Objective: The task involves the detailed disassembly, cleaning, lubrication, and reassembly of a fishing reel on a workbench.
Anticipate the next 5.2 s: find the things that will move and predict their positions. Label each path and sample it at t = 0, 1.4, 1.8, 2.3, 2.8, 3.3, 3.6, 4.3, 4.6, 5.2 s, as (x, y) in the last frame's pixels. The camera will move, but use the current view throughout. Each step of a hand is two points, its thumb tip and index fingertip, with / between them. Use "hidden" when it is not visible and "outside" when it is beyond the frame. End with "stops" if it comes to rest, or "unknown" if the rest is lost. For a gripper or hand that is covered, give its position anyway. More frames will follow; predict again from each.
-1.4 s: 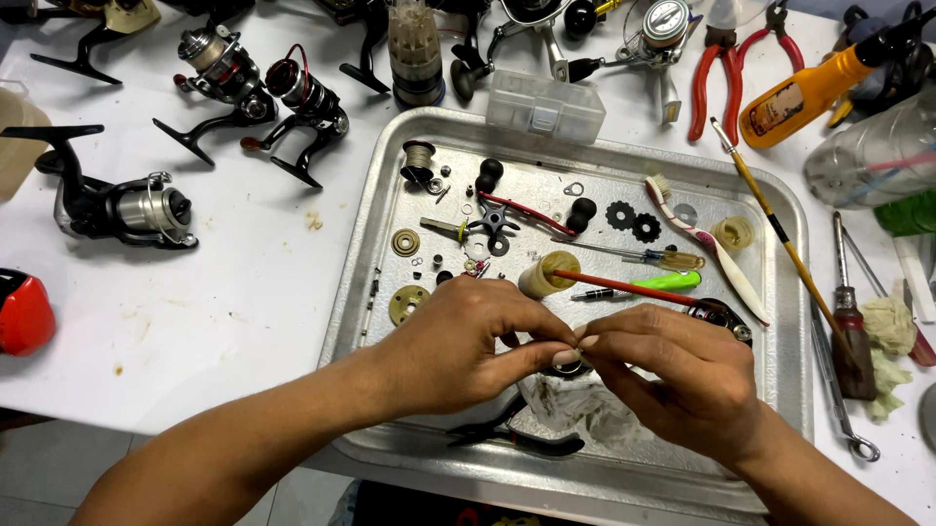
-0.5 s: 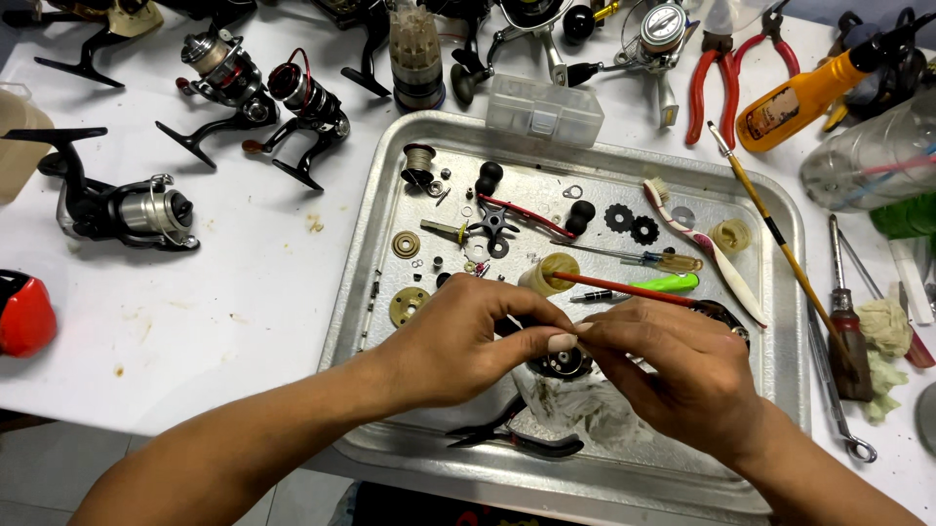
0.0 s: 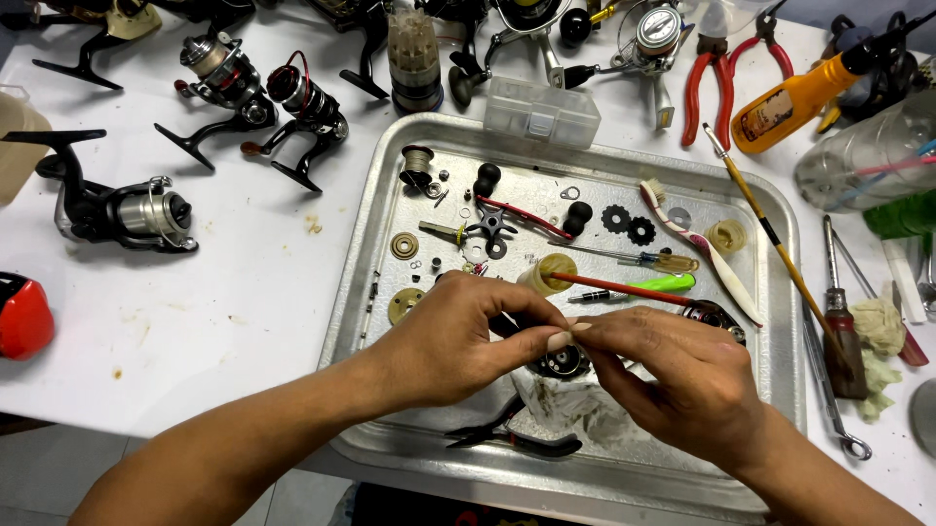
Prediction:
left hand: (565, 343)/(572, 336) (551, 346)/(546, 346) (535, 333)/(531, 330) (533, 369)/(521, 362) (533, 397)/(527, 382) (521, 446)/(528, 423) (520, 448)/(529, 424) (516, 436)/(523, 416) (520, 406)/(516, 389) (510, 341)/(486, 338)
right hand: (584, 350)/(578, 332) (568, 349)/(567, 335) (571, 345)/(576, 339) (554, 358)/(565, 350) (555, 357)/(567, 355) (560, 360)/(562, 353) (568, 370)/(573, 366) (585, 363)/(596, 362) (604, 355)/(605, 352) (613, 353)/(606, 352)

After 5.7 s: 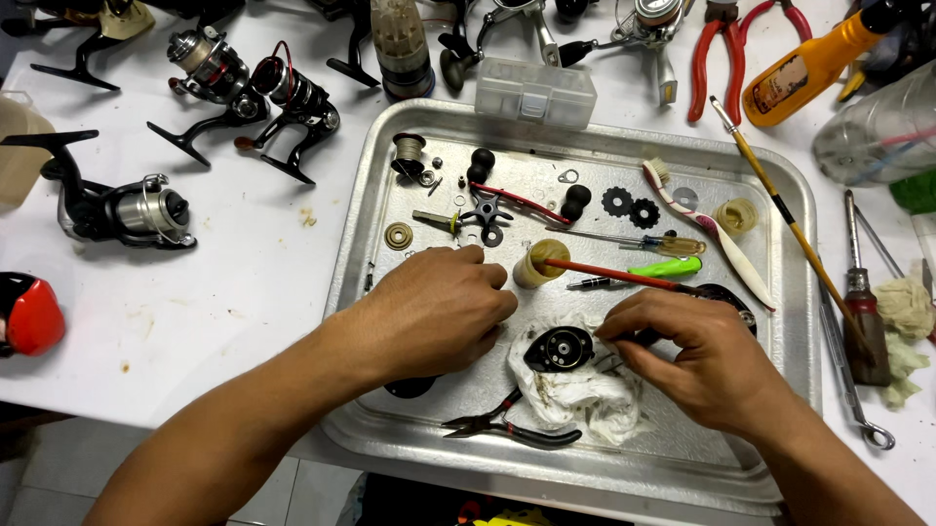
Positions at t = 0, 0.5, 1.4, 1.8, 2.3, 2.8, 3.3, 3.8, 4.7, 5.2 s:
left hand: (499, 326)/(480, 319) (542, 373)/(526, 344) (533, 394)/(557, 356) (539, 408)/(559, 354) (537, 411)/(553, 356) (537, 412)/(548, 357) (547, 418)/(551, 354) (590, 359)/(596, 343) (568, 346)/(571, 331) (577, 338)/(578, 327)
right hand: (609, 343)/(601, 338) (620, 340)/(608, 333) (593, 370)/(557, 342) (592, 371)/(557, 343) (598, 368)/(558, 336) (589, 373)/(557, 342) (624, 347)/(586, 330) (609, 371)/(618, 332) (599, 372)/(604, 304) (611, 364)/(607, 298)

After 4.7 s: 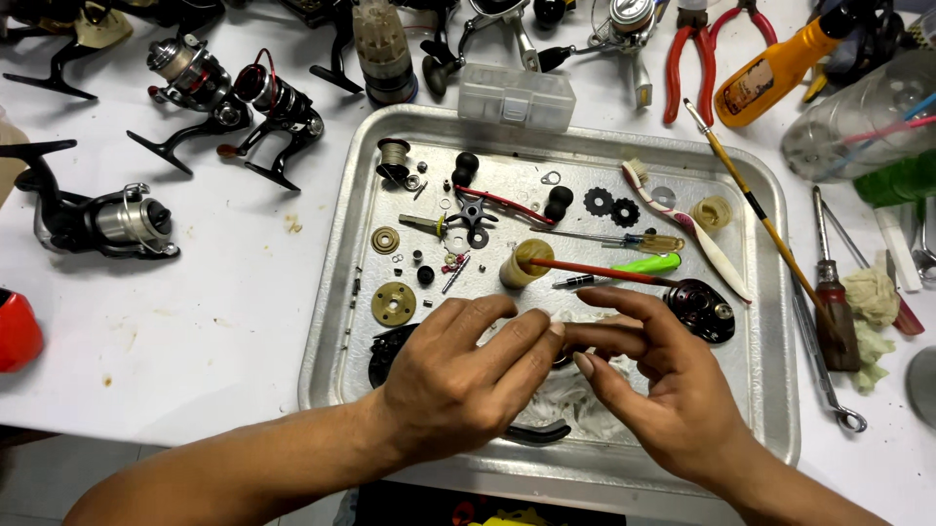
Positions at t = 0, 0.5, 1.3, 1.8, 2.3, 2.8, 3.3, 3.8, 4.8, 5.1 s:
black reel side plate: (562, 355) (562, 355) (562, 355) (562, 355) (544, 342) (547, 343) (546, 344) (563, 344) (569, 329) (579, 332)
left hand: (552, 339)/(554, 324) (560, 331)/(561, 320) (517, 293)/(520, 276) (516, 319)/(511, 314) (525, 346)/(505, 351) (520, 336)/(502, 341) (518, 351)/(525, 342) (538, 373)/(535, 372) (569, 360)/(573, 345) (574, 350)/(570, 340)
right hand: (584, 365)/(586, 298) (595, 356)/(589, 293) (709, 266)/(708, 247) (661, 300)/(661, 271) (573, 357)/(573, 335) (563, 351)/(562, 320) (544, 365)/(552, 325) (557, 375)/(581, 328) (582, 351)/(578, 319) (587, 356)/(585, 303)

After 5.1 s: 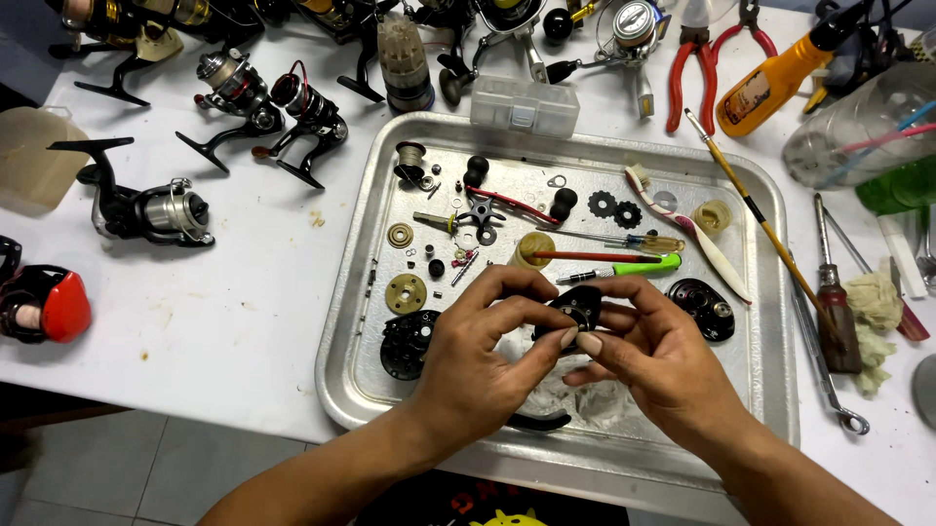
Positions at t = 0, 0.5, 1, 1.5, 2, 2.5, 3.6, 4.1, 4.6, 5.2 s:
left hand: (570, 330)/(566, 321) (574, 307)/(571, 301) (574, 308)/(578, 298) (571, 311)/(573, 303) (570, 310)/(573, 306) (573, 313)/(558, 311) (565, 315)/(550, 278) (563, 319)/(545, 277) (564, 321)/(546, 277) (566, 323)/(554, 288)
right hand: (584, 343)/(584, 295) (585, 327)/(580, 266) (581, 331)/(578, 276) (579, 334)/(576, 276) (580, 336)/(574, 278) (576, 337)/(575, 282) (574, 344)/(569, 286) (577, 345)/(568, 288) (577, 345)/(567, 290) (583, 338)/(579, 293)

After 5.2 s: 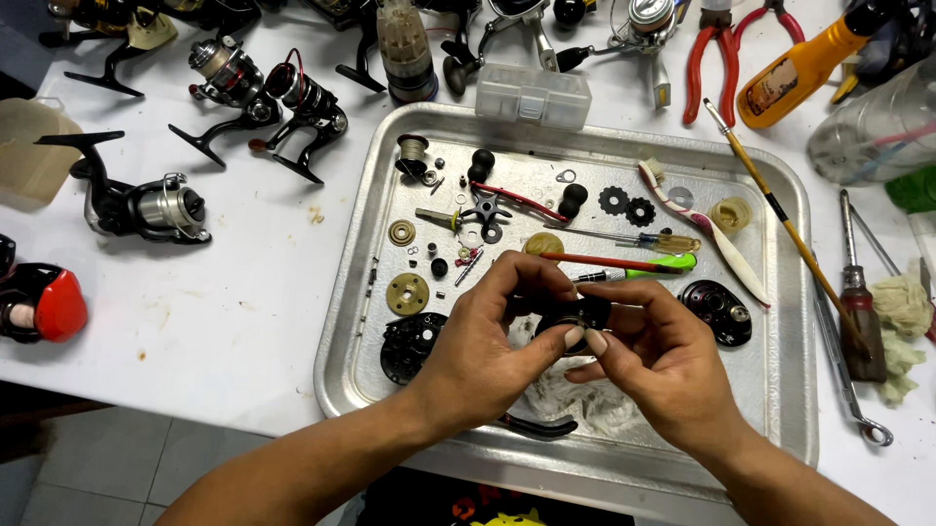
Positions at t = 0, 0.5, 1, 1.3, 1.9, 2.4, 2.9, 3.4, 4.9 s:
black reel side plate: (575, 319) (577, 322) (577, 321) (573, 319) (572, 321) (570, 315) (565, 323) (482, 275) (496, 289)
left hand: (574, 329)/(562, 291) (573, 333)/(570, 301) (575, 331)/(573, 307) (569, 328)/(567, 301) (566, 328)/(564, 302) (565, 325)/(556, 294) (576, 341)/(569, 317) (494, 285)/(495, 250) (505, 303)/(501, 271)
right hand: (591, 343)/(587, 294) (588, 343)/(603, 306) (588, 341)/(603, 306) (589, 341)/(593, 302) (584, 341)/(595, 303) (587, 335)/(588, 296) (598, 344)/(609, 308) (530, 336)/(523, 322) (517, 343)/(526, 334)

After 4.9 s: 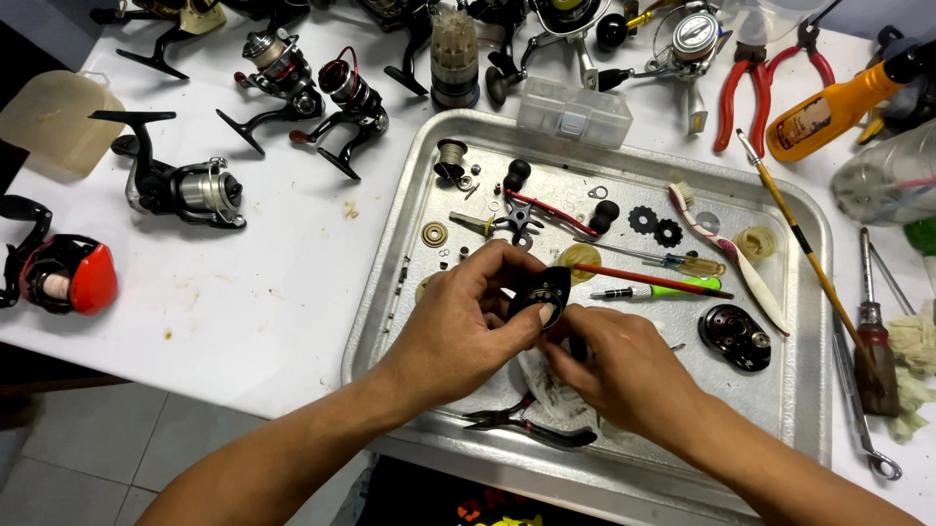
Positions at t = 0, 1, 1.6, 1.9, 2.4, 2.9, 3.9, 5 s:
black reel side plate: (540, 297) (579, 315) (581, 319) (583, 320) (584, 322) (582, 323) (571, 318) (566, 319)
left hand: (548, 311)/(544, 280) (579, 347)/(578, 302) (581, 352)/(584, 305) (583, 353)/(586, 306) (584, 358)/(588, 309) (584, 344)/(581, 313) (573, 332)/(562, 321) (572, 331)/(551, 322)
right hand: (544, 351)/(554, 343) (598, 326)/(604, 322) (600, 329)/(610, 326) (602, 331)/(608, 324) (604, 336)/(622, 318) (602, 347)/(612, 328) (594, 342)/(603, 321) (587, 338)/(601, 332)

